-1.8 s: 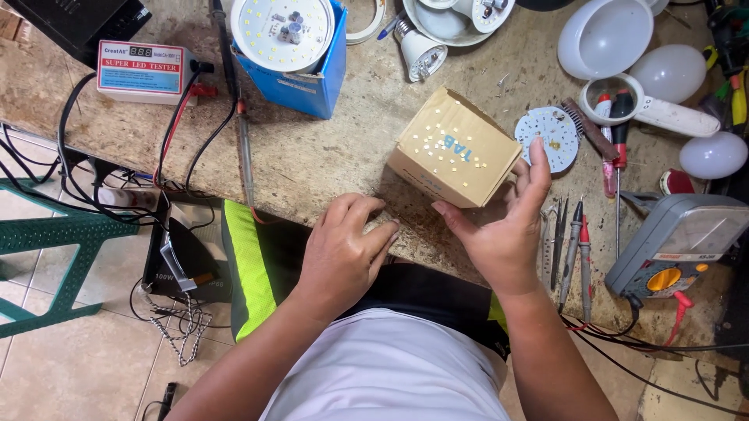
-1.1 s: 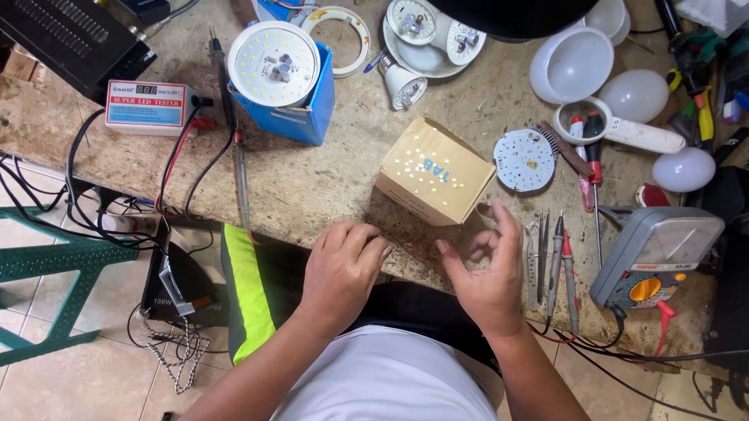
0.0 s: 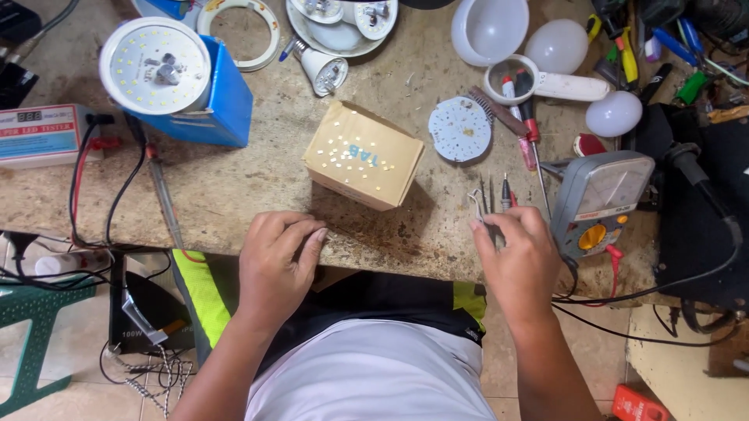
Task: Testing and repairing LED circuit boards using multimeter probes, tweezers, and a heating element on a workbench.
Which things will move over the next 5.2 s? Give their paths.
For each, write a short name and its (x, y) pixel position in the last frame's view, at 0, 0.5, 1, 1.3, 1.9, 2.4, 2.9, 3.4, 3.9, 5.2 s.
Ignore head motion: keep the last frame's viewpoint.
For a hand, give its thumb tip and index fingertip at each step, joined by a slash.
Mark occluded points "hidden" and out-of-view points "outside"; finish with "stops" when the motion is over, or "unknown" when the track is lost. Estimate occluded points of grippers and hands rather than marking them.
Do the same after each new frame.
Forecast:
silver curved tweezers: (480, 210) (438, 233) (349, 234) (346, 234) (347, 236) (350, 235) (411, 210) (398, 177) (412, 176) (445, 198)
left hand: (323, 229)/(322, 225) (314, 241)/(311, 230) (317, 242)/(317, 235) (318, 243)/(318, 236) (316, 242)/(317, 236) (316, 241)/(317, 235) (329, 236)/(322, 221) (371, 211)/(351, 178) (366, 209)/(348, 179) (401, 207)/(302, 162)
right hand: (478, 226)/(486, 220) (437, 243)/(440, 227) (366, 237)/(357, 235) (364, 236)/(354, 234) (364, 237)/(353, 235) (369, 238)/(359, 235) (434, 222)/(422, 216) (417, 188)/(407, 179) (433, 189)/(419, 180) (447, 215)/(450, 201)

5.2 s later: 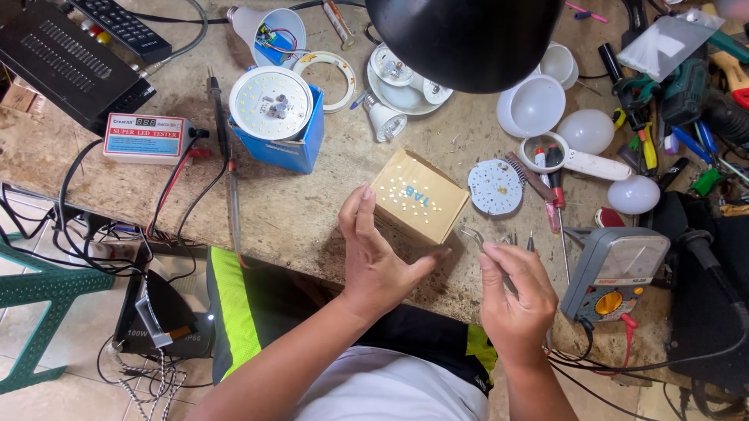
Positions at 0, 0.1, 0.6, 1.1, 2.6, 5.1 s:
left hand: (439, 248)/(367, 195) (433, 244)/(368, 196) (447, 242)/(367, 213) (451, 241)/(371, 220) (368, 265)/(335, 247) (59, 298)/(67, 291)

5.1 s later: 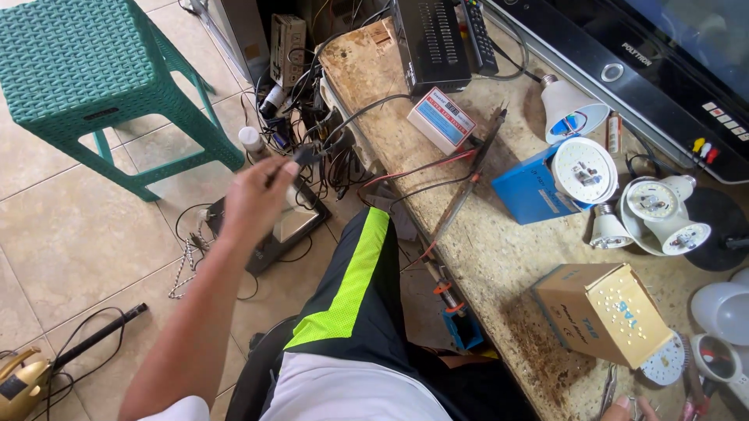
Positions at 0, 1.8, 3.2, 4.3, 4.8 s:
red-tipped test probe with red lead: (452, 212) (452, 212) (498, 380) (611, 420) outside
black-tipped test probe with black lead: (488, 141) (488, 141) (469, 64) (540, 213) (548, 321)
black power plug with cord: (304, 157) (342, 165) hidden hidden hidden
left hand: (297, 170)/(294, 167) (351, 163)/(340, 162) (478, 120)/(487, 111) (537, 217)/(567, 217) (592, 329)/(601, 302)

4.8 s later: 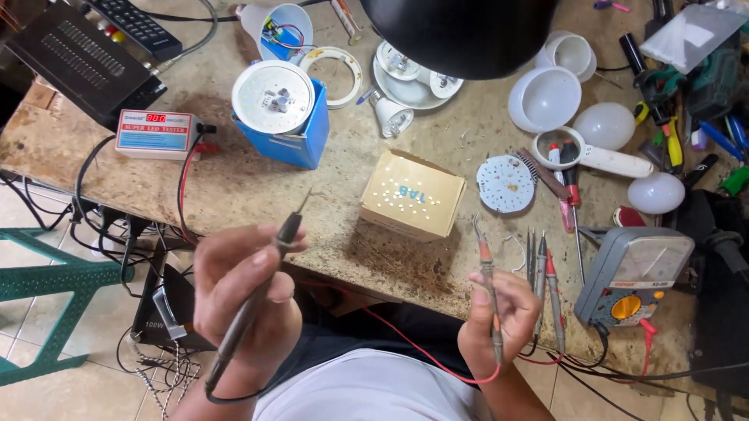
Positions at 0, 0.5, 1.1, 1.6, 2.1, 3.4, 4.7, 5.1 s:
red-tipped test probe with red lead: (490, 298) (527, 280) (502, 286) (507, 283) (505, 282) (504, 282) (505, 281) (495, 277)
black-tipped test probe with black lead: (253, 304) (344, 264) (355, 264) (367, 262) (368, 262) (367, 259) (359, 254) (351, 257)
left hand: (282, 287)/(271, 257) (382, 245)/(382, 230) (387, 245)/(389, 231) (393, 243)/(396, 226) (394, 242)/(397, 227) (396, 241)/(398, 227) (389, 239)/(390, 222) (380, 237)/(381, 221)
right hand: (481, 291)/(498, 285) (486, 246)/(493, 235) (463, 252)/(467, 248) (461, 242)/(461, 239) (459, 242)/(459, 238) (460, 245)/(461, 238) (458, 244)/(460, 238) (448, 241)/(451, 234)

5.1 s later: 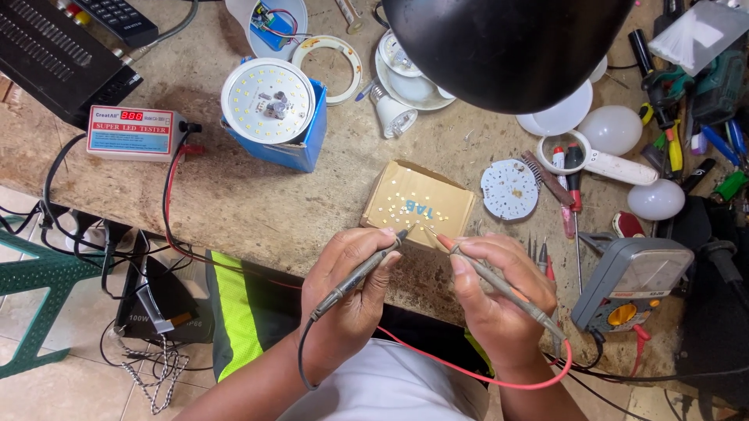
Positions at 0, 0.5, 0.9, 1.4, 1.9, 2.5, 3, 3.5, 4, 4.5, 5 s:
red-tipped test probe with red lead: (502, 288) (521, 281) (524, 288) (510, 278) (506, 273) stops
right hand: (461, 259)/(462, 250) (481, 257)/(481, 250) (486, 264)/(485, 256) (468, 253)/(468, 246) (460, 250)/(461, 244) stops

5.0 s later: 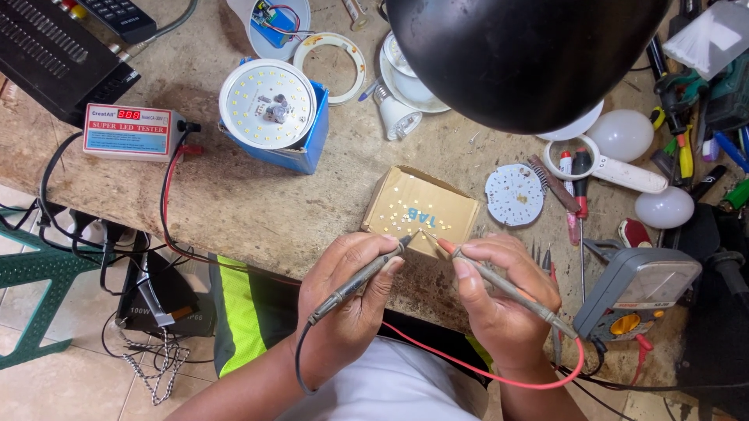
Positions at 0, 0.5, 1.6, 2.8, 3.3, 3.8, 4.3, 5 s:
red-tipped test probe with red lead: (507, 288) (505, 287) (504, 288) (499, 294) stops
black-tipped test probe with black lead: (360, 280) (361, 279) (361, 280) (348, 280) stops
left hand: (394, 262)/(394, 244) (394, 263)/(396, 245) (394, 262)/(396, 246) (382, 263)/(385, 247) stops
right hand: (461, 260)/(462, 254) (460, 261)/(461, 255) (460, 262)/(461, 254) (453, 268)/(454, 262) stops

